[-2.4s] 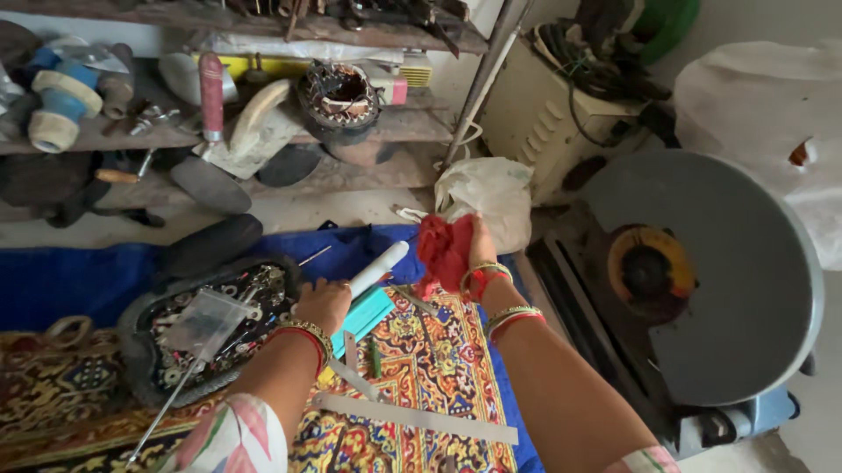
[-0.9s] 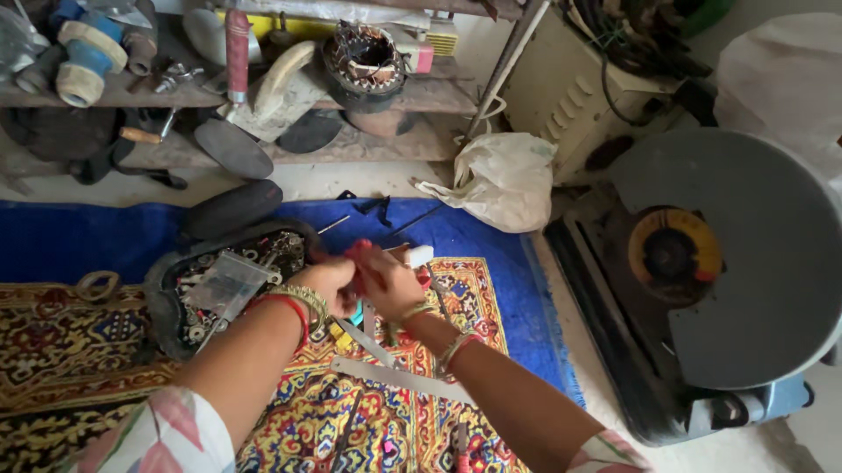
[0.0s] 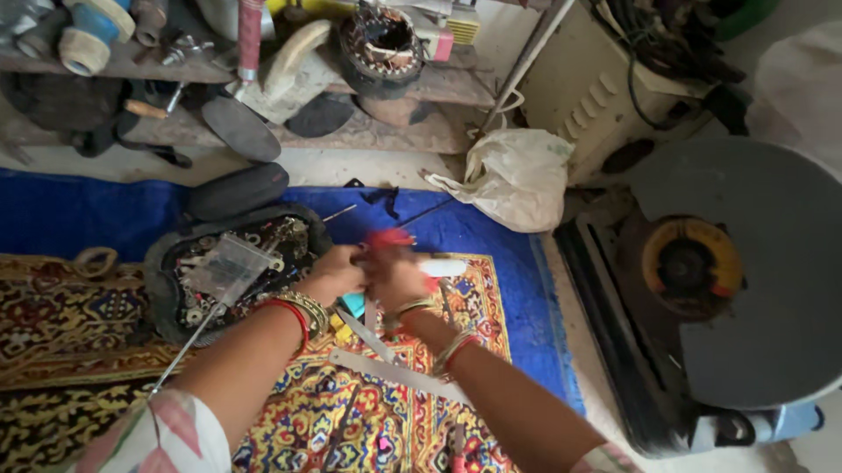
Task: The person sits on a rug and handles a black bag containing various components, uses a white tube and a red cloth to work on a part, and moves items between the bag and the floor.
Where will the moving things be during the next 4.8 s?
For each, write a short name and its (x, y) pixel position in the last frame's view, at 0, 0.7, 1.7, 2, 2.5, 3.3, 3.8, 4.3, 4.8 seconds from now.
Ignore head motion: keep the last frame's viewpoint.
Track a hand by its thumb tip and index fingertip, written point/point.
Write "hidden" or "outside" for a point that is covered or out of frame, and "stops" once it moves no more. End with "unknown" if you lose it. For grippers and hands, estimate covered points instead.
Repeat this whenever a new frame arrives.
red cloth: (391, 246) (426, 273) (430, 274) (439, 275) (452, 283) (465, 290) (460, 275) (462, 288) (475, 306)
white plastic tube, outer half: (435, 268) (410, 267) (424, 255) (421, 260) (427, 270) stops
translucent plastic tube, inner half: hidden (378, 260) (401, 255) (386, 270) (383, 275) (367, 251) (367, 266) (368, 254) (367, 252)
left hand: (369, 274)/(370, 267) (363, 261)/(378, 251) (375, 255)/(384, 246) (373, 291)/(370, 279) (365, 284)/(369, 272) (352, 264)/(365, 249) (351, 295)/(358, 279) (350, 253)/(363, 246) (347, 248)/(361, 240)
right hand: (377, 274)/(377, 251) (411, 294)/(421, 260) (424, 278)/(427, 252) (433, 272)/(438, 249) (444, 282)/(444, 259) (452, 278)/(450, 263) (463, 262)/(457, 246) (442, 290)/(448, 268) (446, 298)/(449, 270)

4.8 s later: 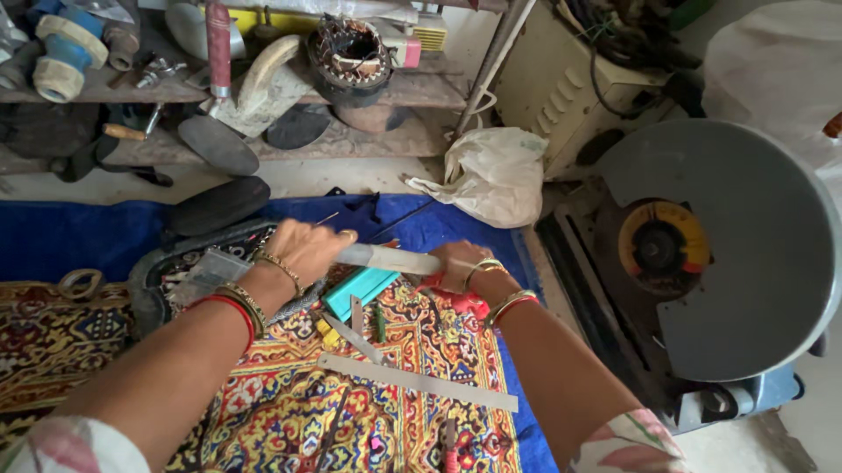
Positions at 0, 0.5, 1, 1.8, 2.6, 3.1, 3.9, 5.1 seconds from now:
red cloth: (460, 300) (463, 302) (482, 252) (497, 248) (470, 297) (475, 298) (494, 311) (536, 278)
white plastic tube, outer half: (410, 261) (407, 262) (400, 272) (410, 258) (414, 256) (412, 258) (441, 264) (447, 278)
translucent plastic tube, inner half: (350, 252) (347, 247) (366, 279) (360, 264) (356, 256) (354, 247) (325, 271) (336, 261)
left hand: (329, 250)/(344, 241) (326, 238)/(340, 233) (357, 304)/(345, 295) (353, 288)/(357, 276) (335, 265)/(347, 251) (332, 244)/(352, 235) (298, 270)/(315, 258) (329, 245)/(324, 249)
right hand: (431, 294)/(433, 266) (440, 294)/(433, 276) (425, 287)/(421, 261) (440, 264)/(437, 246) (448, 288)/(436, 262) (454, 281)/(438, 262) (468, 287)/(471, 263) (482, 281)/(484, 267)

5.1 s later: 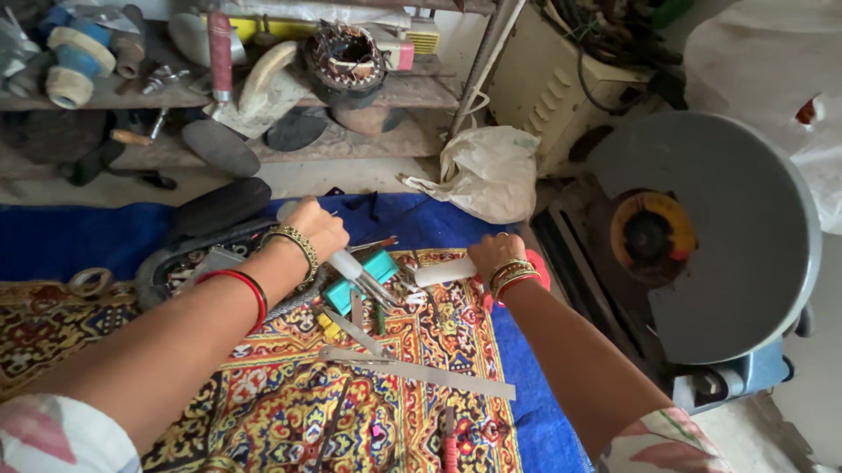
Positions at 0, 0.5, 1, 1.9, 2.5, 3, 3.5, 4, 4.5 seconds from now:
red cloth: (531, 271) (530, 262) (521, 251) (371, 306) (377, 316) (406, 275) (414, 285) (409, 277) (373, 248)
white plastic tube, outer half: (445, 272) (441, 269) (436, 261) (405, 296) (372, 332) stops
translucent plastic tube, inner half: (335, 256) (324, 244) (309, 218) (379, 205) (352, 296) (388, 237) (380, 244) (386, 255) (356, 184)
slim metal tool: (376, 288) (371, 283) (363, 271) hidden hidden hidden hidden hidden hidden
left hand: (329, 241)/(324, 246) (317, 225)/(311, 230) (301, 207)/(300, 211) (378, 211)/(398, 232) (360, 233)/(392, 264) (366, 247)/(369, 232) (366, 249)/(366, 235) (377, 268)/(374, 250) (366, 192)/(380, 207)
right hand: (479, 274)/(480, 261) (475, 265)/(473, 251) (472, 252)/(463, 240) (352, 244)/(353, 225) (368, 260)/(365, 247) (387, 225)/(395, 225) (383, 218)/(391, 222) (392, 227)/(392, 224) (369, 214)/(361, 198)

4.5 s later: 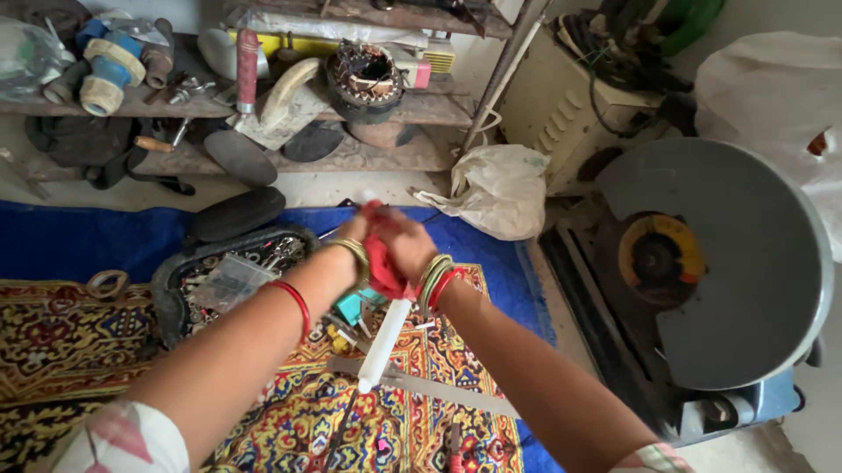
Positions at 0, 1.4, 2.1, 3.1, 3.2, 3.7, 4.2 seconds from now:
red cloth: (382, 263) (427, 328) (409, 308) (378, 237) (404, 238) (378, 239) (355, 255)
translucent plastic tube, inner half: (367, 200) (331, 285) (293, 283) stops
slim metal tool: hidden (378, 258) (365, 209) (372, 250) (373, 255) (358, 277) hidden
left hand: (374, 207)/(388, 222) (321, 307)/(327, 276) (390, 227)/(386, 236) (366, 241)/(374, 253) (358, 262)/(369, 271) (353, 270)/(369, 274) (352, 271)/(355, 283)
right hand: (379, 230)/(371, 214) (408, 290)/(416, 276) (384, 262)/(385, 253) (384, 230)/(387, 218) (407, 209)/(413, 204) (384, 238)/(386, 219) (363, 284)/(359, 253)

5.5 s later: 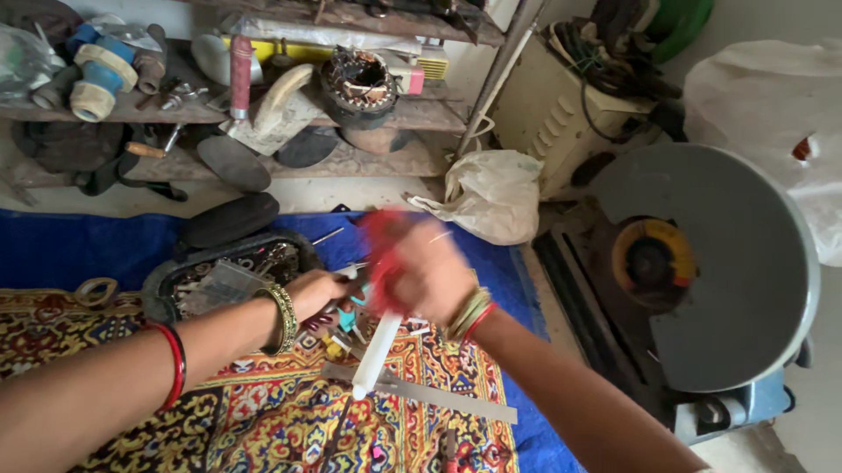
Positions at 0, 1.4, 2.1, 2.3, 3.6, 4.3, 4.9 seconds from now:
red cloth: (385, 260) (380, 296) (418, 262) (382, 279) (395, 285) (415, 268) (403, 271)
slim metal tool: (353, 284) hidden (356, 278) (357, 279) (358, 284) (380, 267) (368, 277)
left hand: (349, 287)/(354, 299) (350, 298)/(355, 289) (348, 290)/(354, 305) (369, 294)/(360, 307) (362, 295)/(358, 303) (359, 286)/(368, 290) (356, 289)/(363, 293)
right hand: (413, 275)/(408, 257) (391, 298)/(383, 273) (432, 230)/(422, 231) (376, 274)/(376, 246) (384, 279)/(383, 251) (416, 232)/(377, 248) (396, 269)/(395, 250)

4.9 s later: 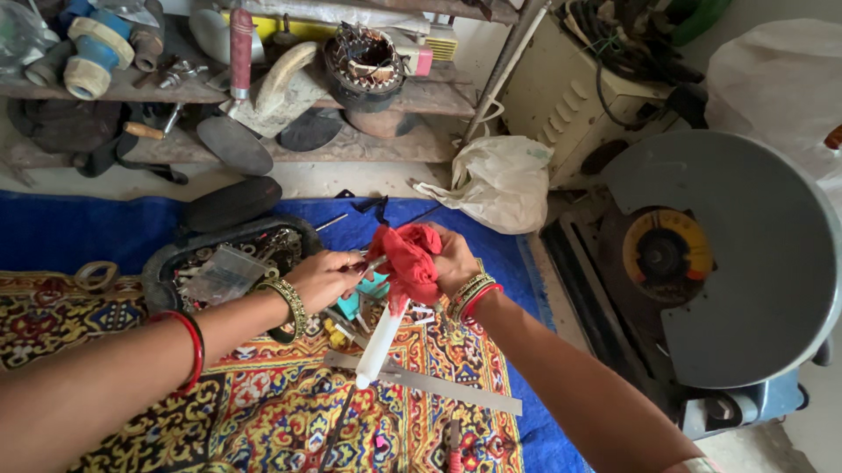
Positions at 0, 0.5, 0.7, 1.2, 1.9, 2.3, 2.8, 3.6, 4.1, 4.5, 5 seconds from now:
red cloth: (408, 259) (422, 258) (416, 260) (407, 260) (415, 255) (416, 247) (419, 242) (403, 245) (410, 251) (409, 251) (420, 251)
slim metal tool: (371, 264) (385, 253) (378, 257) (374, 263) (376, 256) (378, 252) (385, 244) (377, 251) (380, 252) (379, 254) (393, 253)
left hand: (358, 276)/(365, 280) (367, 268)/(363, 277) (367, 271)/(371, 266) (368, 274)/(369, 272) (372, 268)/(378, 262) (371, 261)/(381, 256) (374, 263)/(378, 248) (382, 260)/(385, 247) (384, 262)/(385, 247) (383, 265)/(384, 250) (381, 276)/(383, 260)
right hand: (401, 257)/(399, 237) (419, 216)/(384, 245) (424, 229)/(392, 240) (401, 254)/(399, 237) (410, 243)/(421, 227) (414, 226)/(419, 225) (452, 198)/(387, 217) (420, 224)/(417, 207) (423, 226)/(423, 214) (418, 235)/(421, 221) (446, 223)/(405, 224)

